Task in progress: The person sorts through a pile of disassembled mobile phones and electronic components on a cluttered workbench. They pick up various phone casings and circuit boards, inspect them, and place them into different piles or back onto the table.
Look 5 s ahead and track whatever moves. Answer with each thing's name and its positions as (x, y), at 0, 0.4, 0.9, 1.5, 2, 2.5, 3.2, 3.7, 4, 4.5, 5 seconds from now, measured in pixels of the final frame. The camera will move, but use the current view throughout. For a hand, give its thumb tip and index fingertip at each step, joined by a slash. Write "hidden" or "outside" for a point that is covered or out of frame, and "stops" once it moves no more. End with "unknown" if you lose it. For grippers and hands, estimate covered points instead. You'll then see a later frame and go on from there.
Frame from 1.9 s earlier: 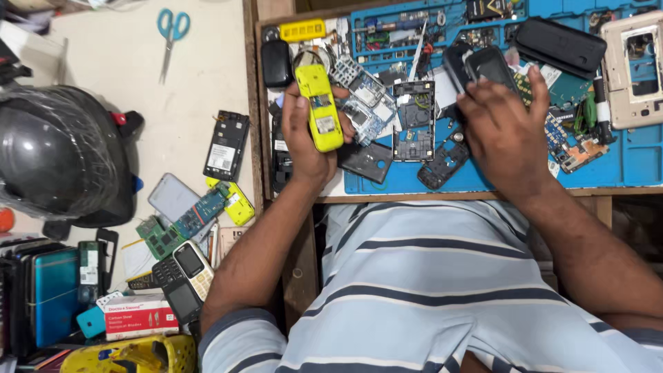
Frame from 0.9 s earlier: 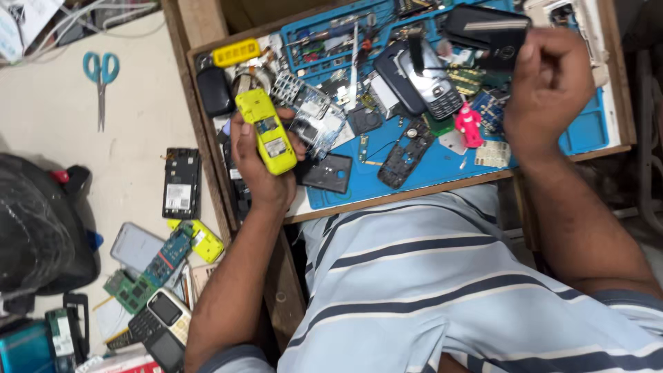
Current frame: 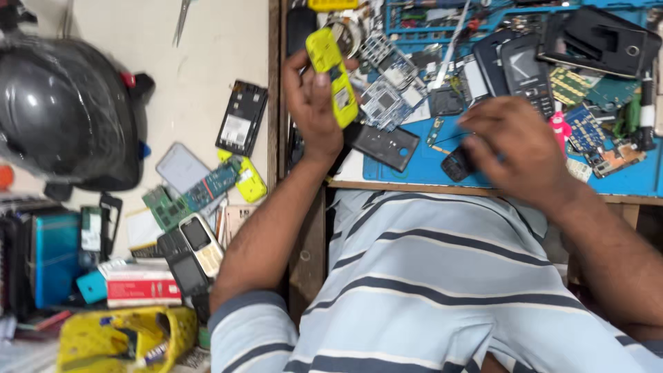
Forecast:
yellow feature phone: (333, 79) (341, 69) (331, 63) (329, 67) (313, 67) (310, 85) (305, 62) (311, 74) (314, 55) (332, 97) (304, 101)
dark grey smartphone back cover: (383, 145) (380, 138) (412, 107) (567, 87) (549, 88) stops
blue circuit board with silver shields: (388, 93) (388, 93) (388, 93) (388, 93) (396, 106) (422, 81) (473, 97) (479, 73) (474, 65) stops
pale blue L-shaped circuit board: hidden hidden hidden hidden (364, 103) (364, 103) (370, 99) (426, 74) (411, 107) (400, 113) (394, 114)
left hand: (321, 75)/(316, 51) (331, 59)/(334, 39) (314, 50)/(312, 33) (313, 60)/(314, 44) (292, 61)/(298, 43) (284, 75)/(296, 69) (284, 58)/(295, 40) (291, 66)/(299, 48) (295, 50)/(306, 24) (338, 53)/(361, 38) (327, 72)/(343, 104)
right hand: (468, 142)/(465, 129) (399, 177)/(393, 142) (461, 119)/(458, 114) (606, 122)/(602, 109) (403, 146)/(395, 98) (427, 122)/(410, 100) (385, 125)/(373, 99) (444, 89)/(437, 70) (430, 144)/(421, 129) (396, 161)/(398, 148) (442, 134)/(444, 113)

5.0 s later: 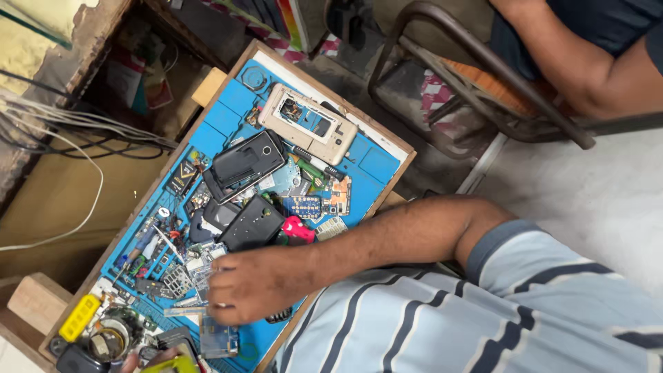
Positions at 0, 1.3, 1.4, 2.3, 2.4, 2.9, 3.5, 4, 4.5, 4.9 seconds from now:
yellow feature phone: (171, 365) (199, 332) (197, 329) (208, 300) (213, 296) (214, 277) (177, 350) outside (180, 360) (171, 368)
black keypad phone front casing: (233, 240) (233, 240) (233, 240) (233, 240) (233, 240) (233, 240) (233, 240) (224, 231) (239, 224) (237, 211)
dark grey smartphone back cover: (252, 225) (252, 225) (252, 225) (194, 219) (223, 227) (233, 241) (210, 209) (230, 213) (246, 222) (246, 222)
left hand: (161, 327)/(201, 322) (191, 343)/(166, 324) (188, 343)/(164, 324) (195, 305)/(192, 286) (200, 299)/(198, 279) (197, 289)/(198, 254) (167, 347)/(170, 329) outside/(147, 362) (174, 367)/(165, 342) (149, 360)/(156, 319)
right hand: (238, 311)/(221, 305) (201, 303)/(184, 294) (201, 304)/(184, 296) (202, 229)/(192, 233) (211, 210)/(206, 210) (210, 202)/(205, 201) (240, 211)/(225, 201) (249, 242)/(205, 217) (271, 263)/(238, 226) (207, 300)/(179, 295)

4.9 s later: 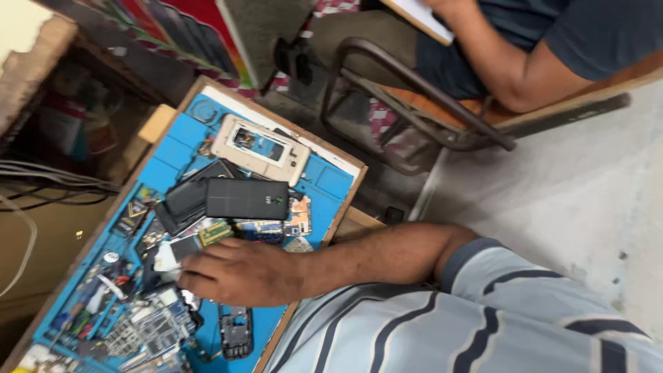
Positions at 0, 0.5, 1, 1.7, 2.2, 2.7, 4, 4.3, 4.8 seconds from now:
yellow feature phone: (171, 357) (159, 368) outside (189, 337) (180, 343) (178, 346) (235, 285) (244, 290) (250, 277)
black keypad phone front casing: (237, 197) (235, 179) (233, 160) (256, 167) (258, 178) (278, 175) stops
black rounded feature phone back cover: (199, 191) (199, 191) (199, 191) (199, 191) (199, 191) (199, 191) (221, 318) (209, 331) (208, 319)
gold smartphone housing: (260, 150) (260, 150) (260, 150) (267, 127) (292, 125) (264, 116) (305, 124) stops
left hand: (149, 347)/(156, 307) outside/(122, 364) outside (176, 366)/(141, 335) outside/(134, 336) outside/(134, 340) (202, 294)/(208, 249) (216, 293)/(232, 242) (245, 282)/(232, 241)
right hand: (209, 285)/(180, 278) (237, 164)/(217, 154) (254, 155)/(237, 150) (274, 119)/(259, 112) (259, 196)/(244, 170) (274, 130)/(258, 121) (263, 221)/(266, 228) (262, 244)/(259, 249) (258, 248)/(242, 257)

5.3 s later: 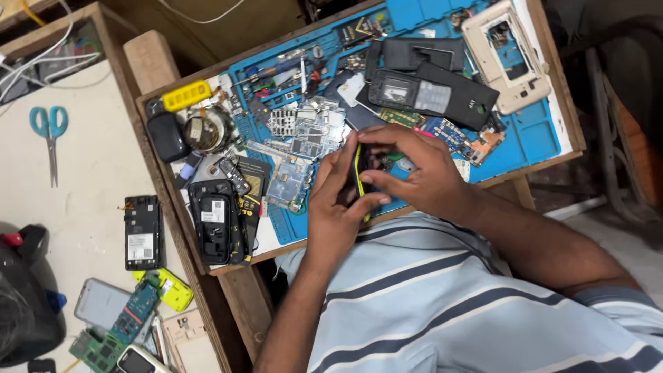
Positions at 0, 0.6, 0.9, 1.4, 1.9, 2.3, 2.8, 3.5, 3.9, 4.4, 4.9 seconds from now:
yellow feature phone: (357, 180) (328, 198) (278, 219) (207, 258) (349, 218) (345, 217) (440, 127) (465, 114) (482, 110) (512, 88) (402, 95)
black rounded feature phone back cover: (367, 174) (488, 38) (467, 59) (444, 67) stops
left hand: (388, 196)/(352, 131) (333, 193)/(317, 160) (265, 206)/(267, 182) (176, 262)/(204, 214) (337, 225)/(332, 202) (335, 215)/(321, 191) (365, 227)/(346, 195) (354, 211)/(346, 184) (362, 207)/(353, 181) (362, 155)/(362, 135) (354, 148)/(360, 132)
right hand: (368, 181)/(366, 138) (476, 59)/(478, 20) (459, 76)/(447, 44) (434, 92)/(424, 73) (372, 237)/(353, 203) (362, 226)/(350, 212) (432, 145)/(426, 142) (456, 125)/(450, 123) (473, 122)/(466, 116) (496, 99)/(494, 89) (404, 119)/(407, 99)

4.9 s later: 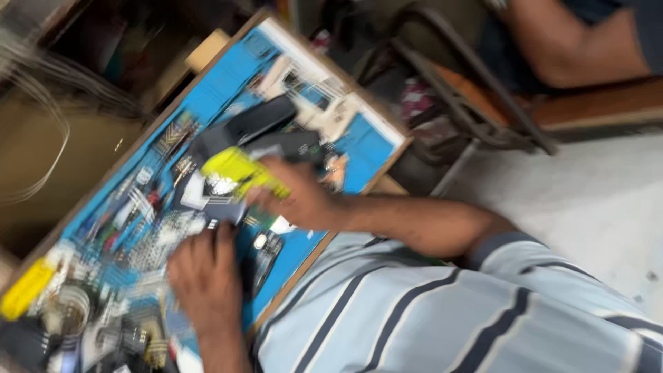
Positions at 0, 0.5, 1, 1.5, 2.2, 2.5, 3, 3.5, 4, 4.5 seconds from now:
yellow feature phone: (245, 174) (239, 193) (245, 189) (235, 197) (249, 194) (314, 123) (261, 161) (327, 126) (311, 131) (335, 125)
black keypad phone front casing: (259, 170) (259, 170) (259, 170) (259, 170) (259, 170) (259, 170) (248, 171) (259, 214) (260, 212) (265, 216)
black feature phone inner chassis: (261, 259) (261, 259) (261, 259) (261, 259) (261, 259) (261, 259) (261, 259) (261, 259) (277, 264) (285, 264)
small black phone module: hidden hidden (243, 240) (232, 237) (221, 236) (236, 237) (242, 244) hidden hidden hidden
left hand: (231, 238)/(227, 222) (234, 244)/(227, 235) (219, 252)/(213, 247) (224, 258)/(207, 248) (217, 259)/(200, 251) (225, 258)/(214, 250) (240, 258)/(224, 247) (252, 248)/(236, 236) (270, 233)/(247, 198) (262, 235)/(252, 201)
right hand: (258, 192)/(252, 175) (246, 209)/(250, 196) (253, 204)/(242, 174) (253, 222)/(221, 207) (257, 223)/(246, 215) (301, 154)/(293, 140) (283, 180)/(244, 175) (318, 144)/(286, 140) (316, 187)/(302, 147) (327, 147)/(323, 142)

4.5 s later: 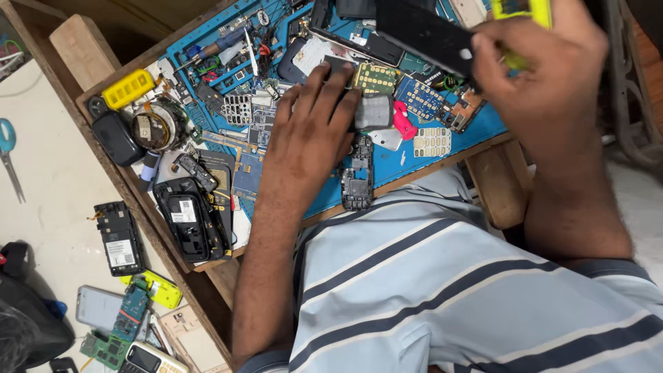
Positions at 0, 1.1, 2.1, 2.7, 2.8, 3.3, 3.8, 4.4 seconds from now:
yellow feature phone: (522, 16) (431, 49) outside outside outside outside outside (391, 58)
black keypad phone front casing: (357, 112) (354, 114) hidden (337, 98) stops
dark grey smartphone back cover: (430, 36) (363, 55) (354, 55) stops
black rounded feature phone back cover: outside outside outside outside outside (373, 16) (379, 8) (342, 108)
left hand: (348, 133)/(354, 89) (347, 127)/(357, 88) (326, 120)/(336, 90) (332, 46)/outside (330, 26)/outside (337, 27)/outside (330, 19)/outside (301, 98)/(312, 81)
right hand: (488, 48)/(488, 38) (409, 73)/(410, 58) (454, 10)/outside (426, 34)/outside (414, 38)/outside (398, 46)/(406, 3) (436, 13)/outside (363, 100)/(369, 74)

